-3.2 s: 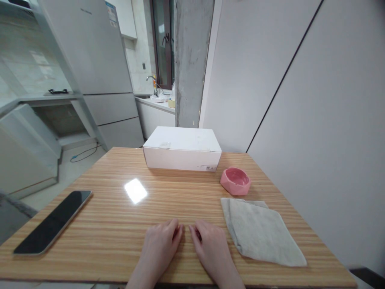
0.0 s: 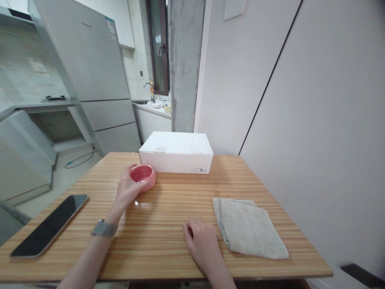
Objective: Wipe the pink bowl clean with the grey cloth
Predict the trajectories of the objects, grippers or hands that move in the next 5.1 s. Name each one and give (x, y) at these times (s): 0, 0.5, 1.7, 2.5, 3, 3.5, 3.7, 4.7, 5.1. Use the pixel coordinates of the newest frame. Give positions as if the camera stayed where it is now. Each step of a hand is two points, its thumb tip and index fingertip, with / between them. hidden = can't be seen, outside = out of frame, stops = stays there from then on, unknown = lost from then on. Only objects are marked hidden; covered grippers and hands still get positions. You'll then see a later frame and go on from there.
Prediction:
grey cloth: (249, 227) (250, 225) (111, 232) (106, 230) stops
left hand: (149, 180)/(136, 165) (157, 185)/(147, 172) (92, 224)/(92, 215) (175, 232)/(174, 241) stops
right hand: (187, 224)/(187, 234) (221, 241)/(228, 225) (222, 245)/(220, 234) (193, 229)/(193, 239) stops

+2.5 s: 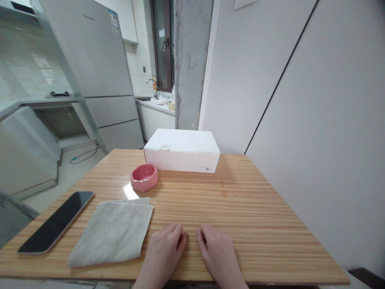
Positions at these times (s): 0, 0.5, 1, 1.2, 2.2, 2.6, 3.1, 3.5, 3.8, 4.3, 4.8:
pink bowl: (144, 177) (144, 177) (144, 177) (144, 177) (144, 177) (144, 177) (144, 177) (160, 175) (172, 174) (179, 177) (187, 181)
left hand: (181, 232)/(180, 241) (182, 232)/(181, 242) (181, 232)/(181, 241) (181, 232)/(181, 241) (181, 232)/(181, 241) (181, 232)/(181, 241) (176, 213)/(170, 214) unknown
right hand: (200, 230)/(200, 240) (200, 230)/(201, 241) (200, 231)/(200, 241) (200, 231)/(200, 241) (200, 231)/(200, 242) (199, 230)/(200, 241) (198, 231)/(201, 237) (199, 229)/(198, 226) (200, 229)/(198, 224) (201, 229)/(198, 224) (202, 229)/(197, 229)

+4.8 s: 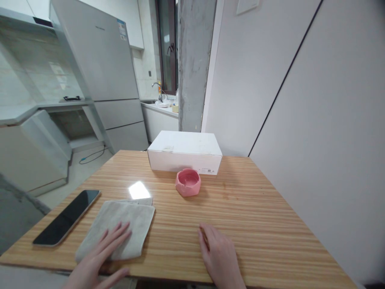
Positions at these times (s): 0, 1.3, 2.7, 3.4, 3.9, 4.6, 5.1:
pink bowl: (188, 182) (189, 182) (184, 195) (185, 192) (194, 188) (185, 201) (200, 186)
grey cloth: (119, 228) (239, 221) (195, 185) (197, 191) (205, 188) (200, 207) (211, 186)
left hand: (124, 261)/(132, 232) (195, 192)/(188, 171) (184, 177)/(193, 180) (183, 176)/(196, 181) (194, 186)/(198, 195) (187, 181)/(197, 192) (194, 191)/(200, 183)
right hand: (202, 231)/(198, 230) (243, 213)/(240, 205) (196, 206)/(184, 189) (192, 208)/(183, 194) (200, 204)/(192, 193) (193, 217)/(187, 207) (206, 201)/(198, 189)

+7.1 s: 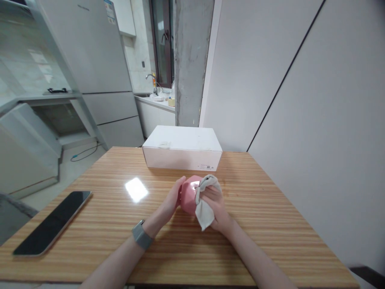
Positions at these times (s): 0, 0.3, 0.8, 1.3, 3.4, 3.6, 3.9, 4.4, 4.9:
pink bowl: (190, 194) (191, 197) (194, 194) (197, 194) (193, 185) (188, 179) (188, 188) (194, 192) (202, 196)
grey cloth: (206, 201) (207, 204) (210, 203) (212, 205) (213, 181) (220, 181) (213, 181) (209, 186) (213, 181)
left hand: (188, 180)/(197, 183) (192, 182)/(199, 186) (190, 183)/(197, 185) (197, 191)/(201, 186) (192, 182)/(196, 180) (179, 171)/(186, 172) (176, 171)/(190, 176) (185, 174)/(196, 181) (188, 178)/(199, 190)
right hand: (199, 209)/(194, 204) (201, 211)/(196, 209) (202, 211)/(197, 208) (203, 212)/(197, 203) (208, 187)/(202, 186) (224, 173)/(220, 170) (215, 174)/(206, 172) (207, 177)/(203, 176) (213, 176)/(210, 176)

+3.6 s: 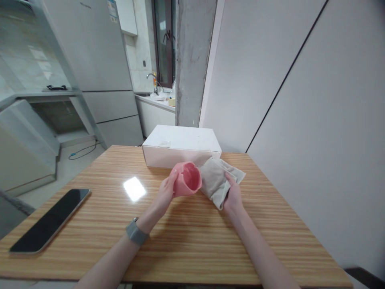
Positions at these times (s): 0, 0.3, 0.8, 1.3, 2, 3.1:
pink bowl: (187, 179) (187, 188) (193, 192) (200, 196) (192, 186) (197, 186)
grey cloth: (218, 181) (212, 181) (208, 186) (212, 181) (207, 183) (211, 181)
left hand: (178, 170)/(185, 172) (175, 171)/(189, 176) (184, 174)/(195, 181) (187, 178)/(198, 190) (188, 180)/(191, 188) (193, 184)/(196, 179)
right hand: (223, 173)/(219, 170) (214, 174)/(205, 172) (206, 177)/(202, 176) (212, 176)/(209, 176) (208, 179)/(204, 176) (212, 178)/(207, 175)

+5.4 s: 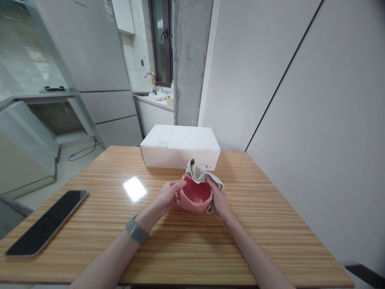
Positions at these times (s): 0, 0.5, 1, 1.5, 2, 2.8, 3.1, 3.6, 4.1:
pink bowl: (196, 194) (198, 186) (192, 181) (189, 178) (193, 182) (193, 180) (195, 183) (197, 185) (189, 178)
grey cloth: (204, 177) (210, 177) (209, 184) (208, 192) (210, 197) (208, 198) (214, 182) (205, 211) (204, 200)
left hand: (187, 183)/(190, 188) (190, 183)/(192, 181) (187, 179)/(192, 179) (194, 193)/(182, 163) (200, 200)/(185, 166) (203, 197)/(180, 164) (205, 201)/(184, 168) (206, 206)/(185, 168) (200, 195)/(177, 164)

